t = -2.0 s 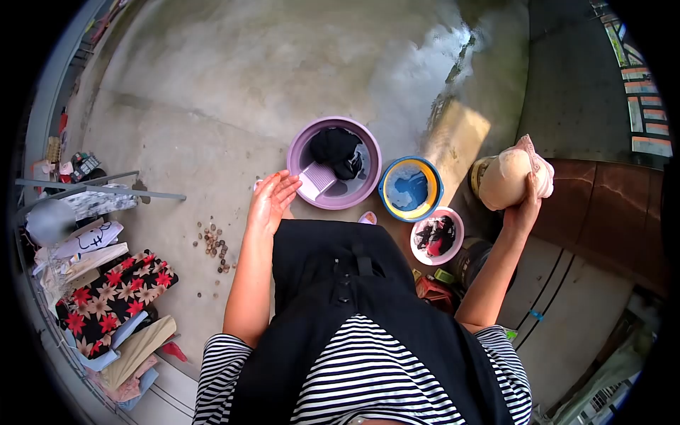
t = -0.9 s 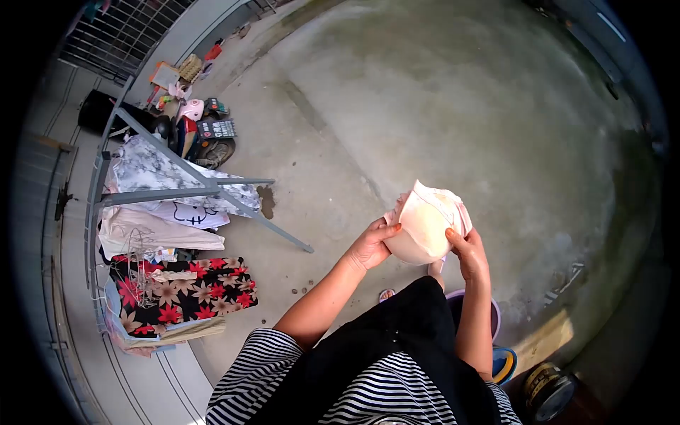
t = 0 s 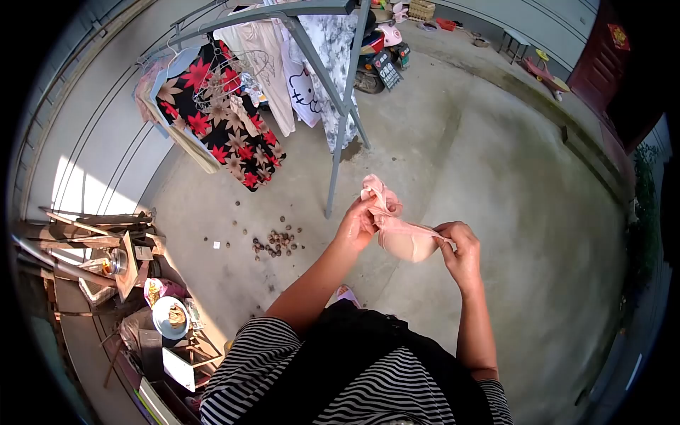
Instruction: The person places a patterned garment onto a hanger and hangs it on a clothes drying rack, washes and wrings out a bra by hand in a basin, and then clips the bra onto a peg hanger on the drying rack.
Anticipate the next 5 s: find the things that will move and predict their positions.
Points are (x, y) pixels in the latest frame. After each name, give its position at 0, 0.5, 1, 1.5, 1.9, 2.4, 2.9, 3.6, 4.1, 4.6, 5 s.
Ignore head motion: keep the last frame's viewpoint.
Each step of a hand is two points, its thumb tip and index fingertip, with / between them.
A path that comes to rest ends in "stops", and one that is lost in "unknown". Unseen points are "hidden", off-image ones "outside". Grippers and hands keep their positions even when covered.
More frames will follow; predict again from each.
pink padded bra: (401, 226) (338, 182) (326, 164) (273, 157) (231, 173) (199, 193) (214, 185) (220, 170) (220, 162) (248, 155) (279, 124)
left hand: (373, 197)/(379, 193) (296, 175)/(299, 186) (274, 146)/(274, 152) (183, 175)/(184, 173) (143, 218)/(143, 214) (132, 225)/(132, 221) (145, 234)/(148, 232) (161, 193)/(162, 187) (146, 183)/(146, 176) (158, 185)/(159, 178) (168, 165)/(166, 154)
right hand: (439, 238)/(445, 236) (342, 144)/(350, 146) (354, 137)/(353, 132) (353, 112)/(355, 112) (351, 105)/(346, 105) (282, 122)/(280, 124) (313, 105)/(311, 109) (309, 116)/(308, 105) (325, 114)/(320, 112) (367, 112)/(364, 111) (398, 80)/(403, 68)

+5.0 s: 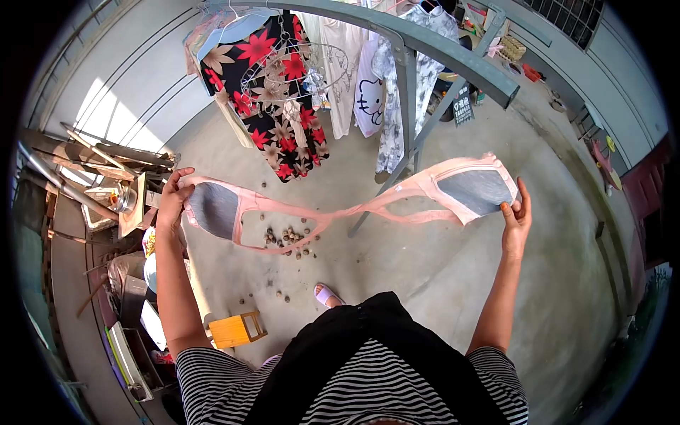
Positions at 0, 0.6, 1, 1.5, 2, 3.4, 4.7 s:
pink padded bra: (351, 210) (373, 229) (399, 203) (365, 243) (371, 251) (354, 239) (271, 231)
left hand: (193, 186)/(193, 169) (221, 184)/(221, 181) (192, 177)/(194, 170) (211, 183)/(212, 177) (195, 181)/(197, 177) (215, 194)/(216, 191) (170, 193)/(169, 192)
right hand: (500, 201)/(511, 185) (508, 230)/(504, 219) (553, 250)/(550, 243) (498, 245)/(495, 237) (521, 233)/(519, 232) (468, 207)/(463, 209) (379, 195)/(378, 195)

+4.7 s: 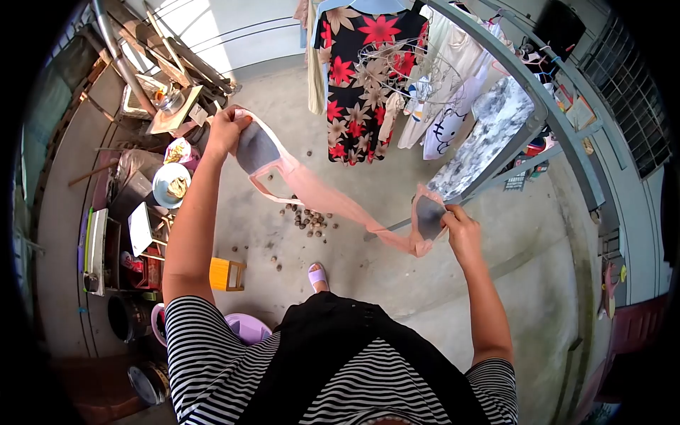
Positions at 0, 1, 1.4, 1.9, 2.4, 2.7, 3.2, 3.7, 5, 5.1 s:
pink padded bra: (342, 208) (357, 171) (370, 146) (363, 140) (370, 150) (374, 151) (391, 151) (385, 142) (379, 139) (380, 137)
left hand: (248, 116)/(247, 115) (356, 130)/(358, 128) (329, 160)/(332, 126) (346, 146)/(354, 139) (359, 129)/(364, 139) (378, 135)/(378, 141) (392, 140)/(391, 139) (391, 128)/(392, 129) stops
right hand: (449, 224)/(449, 224) (373, 158)/(378, 154) (411, 111)/(401, 108) (382, 123)/(375, 121) (407, 146)/(403, 144) (416, 158)/(424, 152) (422, 112)/(423, 109) (412, 107)/(411, 110) (404, 117)/(405, 113) (404, 117)/(405, 112)

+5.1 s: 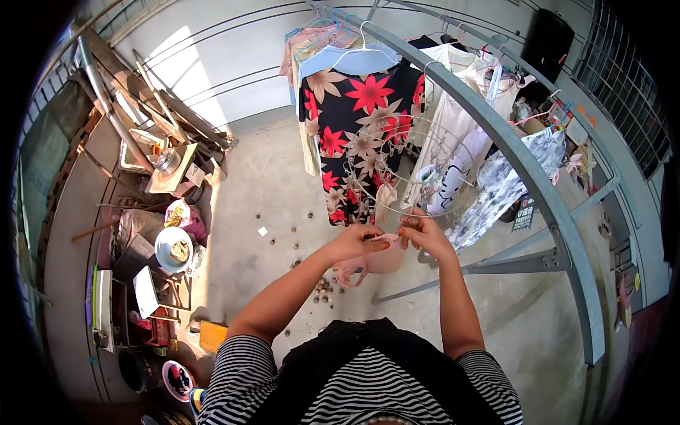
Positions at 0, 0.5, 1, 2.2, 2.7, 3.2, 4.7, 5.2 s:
pink padded bra: (374, 258) (381, 261) (391, 260) (378, 253) (381, 260) (373, 253) (373, 270) (391, 263)
round wire peg hanger: (407, 166) (411, 166) (410, 164) (392, 155) (396, 161) (390, 158) (387, 156) (397, 162)
left hand: (385, 243)/(382, 246) (388, 241)/(386, 243) (362, 209)/(358, 196) (350, 240)/(356, 224) (363, 233)/(361, 232) (363, 230)/(355, 226) (368, 264)/(384, 248) (379, 244)/(379, 246)
right hand: (402, 232)/(402, 222) (404, 231)/(406, 224) (434, 230)/(433, 224) (369, 217)/(372, 218) (376, 217)/(374, 218) (380, 215)/(378, 219) (401, 215)/(395, 217) (403, 221)/(402, 225)

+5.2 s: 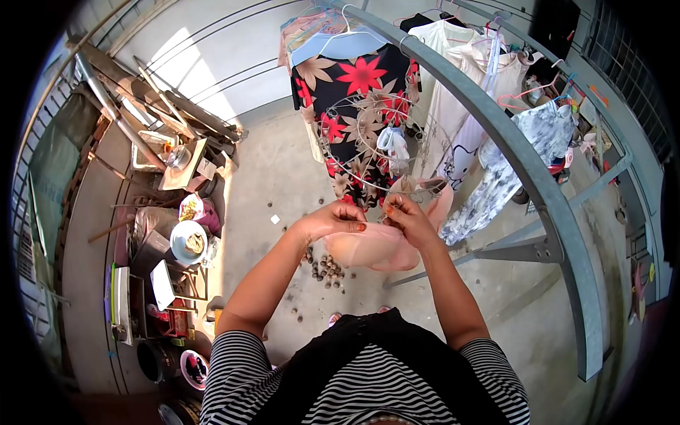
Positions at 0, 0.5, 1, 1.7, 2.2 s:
pink padded bra: (377, 248) (376, 243) (379, 238) (394, 224) (374, 234)
round wire peg hanger: (387, 143) (382, 145) (372, 146) (385, 132) (385, 132)
left hand: (363, 228)/(364, 230) (366, 224)/(366, 227) (373, 220)/(373, 221) (358, 244)/(360, 242) (339, 247)/(355, 241)
right hand: (388, 204)/(388, 208) (390, 204)/(395, 207) (390, 218)/(394, 220) (404, 197)/(401, 202) (399, 202)/(397, 201)

